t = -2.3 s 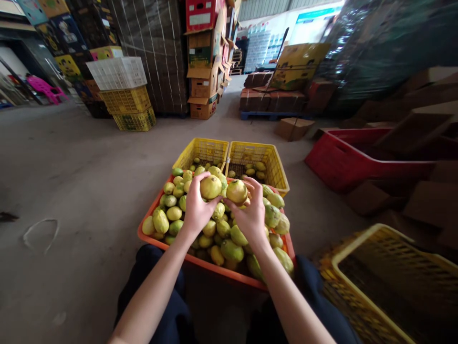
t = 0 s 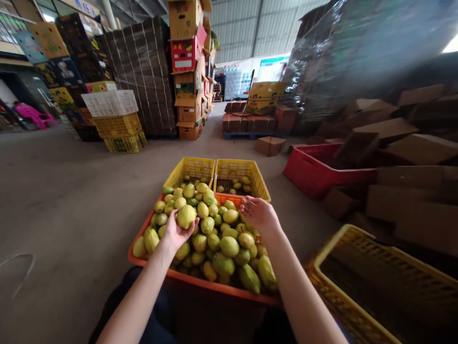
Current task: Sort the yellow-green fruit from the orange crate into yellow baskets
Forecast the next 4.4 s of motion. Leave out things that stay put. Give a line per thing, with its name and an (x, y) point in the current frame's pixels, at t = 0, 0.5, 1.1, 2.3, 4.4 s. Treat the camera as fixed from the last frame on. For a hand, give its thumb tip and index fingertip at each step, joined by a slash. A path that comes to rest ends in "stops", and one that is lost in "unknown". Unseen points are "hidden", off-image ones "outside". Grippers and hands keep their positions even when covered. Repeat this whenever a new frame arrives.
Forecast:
round yellow-green fruit: (186, 216) (240, 182) hidden hidden hidden
large yellow-green fruit: hidden hidden hidden (203, 193) (262, 219)
left hand: (181, 210)/(189, 208) (231, 170)/(230, 171) (181, 222)/(178, 217) (157, 222)/(156, 217) (184, 249)/(187, 239)
right hand: (246, 198)/(248, 197) (269, 196)/(271, 195) (243, 203)/(244, 203) (198, 184)/(200, 181) (264, 202)/(261, 203)

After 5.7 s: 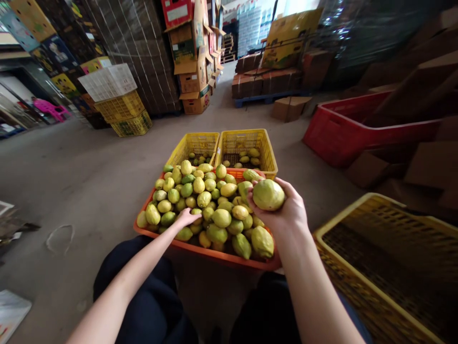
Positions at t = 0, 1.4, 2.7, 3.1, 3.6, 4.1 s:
large yellow-green fruit: (268, 195) (229, 202) hidden (214, 195) (213, 199) (216, 200)
small yellow fruit: hidden (194, 191) (195, 200) (188, 197) (184, 198) (188, 200)
right hand: (271, 179)/(266, 176) (230, 181)/(233, 183) unknown

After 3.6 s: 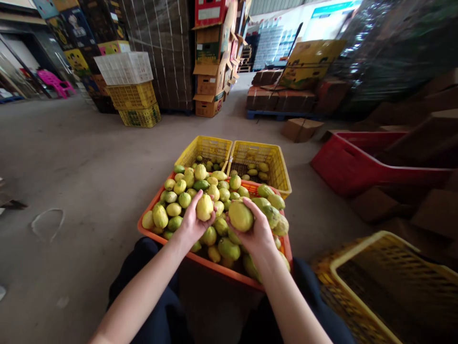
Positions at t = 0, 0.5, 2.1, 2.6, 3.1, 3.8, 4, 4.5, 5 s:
large yellow-green fruit: (240, 216) (242, 217) (240, 205) (241, 204) (245, 203) (250, 213) (251, 217) (246, 220) (241, 222)
small yellow fruit: (205, 207) (206, 209) (215, 201) (219, 207) (218, 199) (205, 199) (204, 205) (209, 211) (205, 211)
left hand: (202, 192)/(209, 195) (200, 196)/(207, 194) (227, 208)/(214, 193) (232, 214)/(217, 201) (223, 205)/(208, 190) (203, 190)/(211, 189) (200, 191)/(211, 196) (209, 196)/(216, 198) (201, 197)/(205, 194)
right hand: (240, 197)/(243, 199) (243, 201)/(247, 203) (226, 211)/(244, 196) (230, 212)/(245, 196) (233, 208)/(253, 200) (251, 197)/(252, 199) (253, 200)/(254, 202) (247, 201)/(249, 205) (243, 210)/(244, 209)

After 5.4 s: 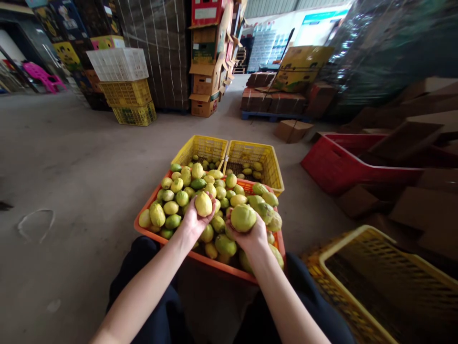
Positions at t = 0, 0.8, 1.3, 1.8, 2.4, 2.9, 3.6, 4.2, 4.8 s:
large yellow-green fruit: (243, 218) (237, 218) (236, 218) (238, 218) (239, 209) (234, 207) (248, 211) (252, 209) hidden
small yellow fruit: (203, 204) (199, 205) (202, 207) (204, 207) (205, 204) (206, 196) (210, 219) hidden hidden
left hand: (198, 196)/(204, 190) (194, 192)/(201, 192) (198, 195)/(203, 191) (195, 195)/(204, 193) (199, 197)/(208, 193) (211, 192)/(207, 186) (212, 206)/(217, 207) (205, 188)/(206, 191) (188, 202)/(186, 205)
right hand: (245, 204)/(242, 205) (237, 201)/(237, 201) (235, 201)/(234, 201) (239, 207)/(241, 206) (243, 201)/(236, 198) (235, 199)/(242, 196) (247, 197)/(252, 198) (252, 198)/(254, 197) unknown

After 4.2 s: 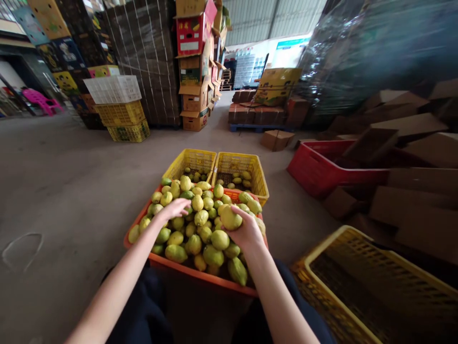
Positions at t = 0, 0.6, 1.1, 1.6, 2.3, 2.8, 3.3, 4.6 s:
bumpy green fruit: hidden hidden hidden (219, 187) (256, 196) (251, 209) (248, 210) (215, 226)
large pale yellow fruit: (185, 183) (185, 183) (185, 183) (185, 183) (185, 183) (185, 183) (189, 182) (191, 220)
left hand: (190, 199)/(192, 202) (174, 214)/(174, 217) (168, 218)/(167, 219) (166, 218)/(165, 221) (191, 229)/(188, 228) (187, 181)/(180, 182) (193, 172)/(185, 178) (181, 208)/(196, 209)

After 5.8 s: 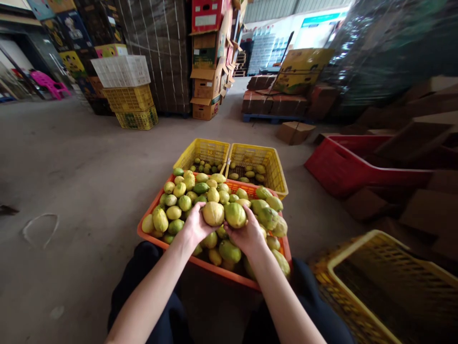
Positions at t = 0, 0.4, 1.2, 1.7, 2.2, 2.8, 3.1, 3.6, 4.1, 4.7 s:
bumpy green fruit: (235, 215) (234, 215) (224, 200) (212, 200) (207, 202) (203, 204) (200, 204) stops
large pale yellow fruit: (213, 214) (212, 213) (213, 217) (208, 225) (229, 215) (234, 220) (237, 222) (240, 225) stops
left hand: (206, 201)/(214, 200) (206, 202)/(212, 200) (208, 199)/(221, 192) (201, 189)/(212, 195) unknown
right hand: (237, 201)/(235, 205) (235, 200)/(234, 207) (221, 205)/(221, 194) (201, 230)/(209, 205) (226, 218)/(231, 200) (241, 200)/(232, 204) (243, 202)/(237, 207) (246, 206)/(245, 209) (254, 207)/(249, 211) (248, 210)/(246, 209)

